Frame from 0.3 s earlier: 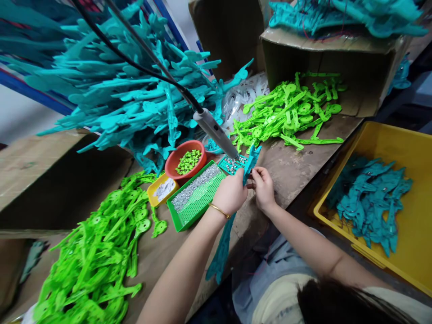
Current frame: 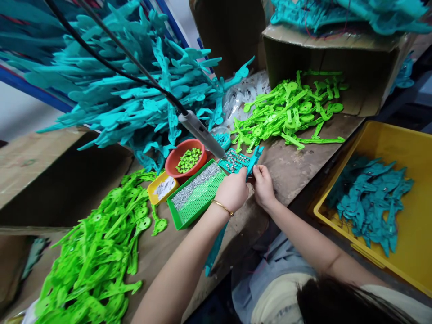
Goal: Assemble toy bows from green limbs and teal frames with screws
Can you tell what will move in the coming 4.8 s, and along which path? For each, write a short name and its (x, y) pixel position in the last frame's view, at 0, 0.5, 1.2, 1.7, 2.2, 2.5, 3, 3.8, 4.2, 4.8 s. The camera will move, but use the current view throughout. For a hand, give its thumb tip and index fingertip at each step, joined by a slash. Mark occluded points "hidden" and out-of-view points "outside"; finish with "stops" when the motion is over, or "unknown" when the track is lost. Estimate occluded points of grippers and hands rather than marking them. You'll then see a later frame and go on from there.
teal plastic bow frame: (248, 171) (246, 157) (255, 156) (250, 163) (250, 160) (248, 163) stops
left hand: (242, 184)/(245, 177) (244, 171)/(244, 171) (249, 173)/(250, 170) (244, 176)/(246, 172) (245, 174)/(247, 167) (245, 175)/(245, 168) (245, 176)/(245, 169) (244, 176)/(246, 170) (242, 174)/(245, 171) (241, 178)/(244, 172)
right hand: (253, 167)/(253, 172) (252, 165)/(249, 160) (258, 155)/(257, 160) (258, 162)/(257, 166) (253, 167)/(252, 161) (255, 164)/(253, 161) (255, 166)/(252, 158) (255, 167)/(254, 162) stops

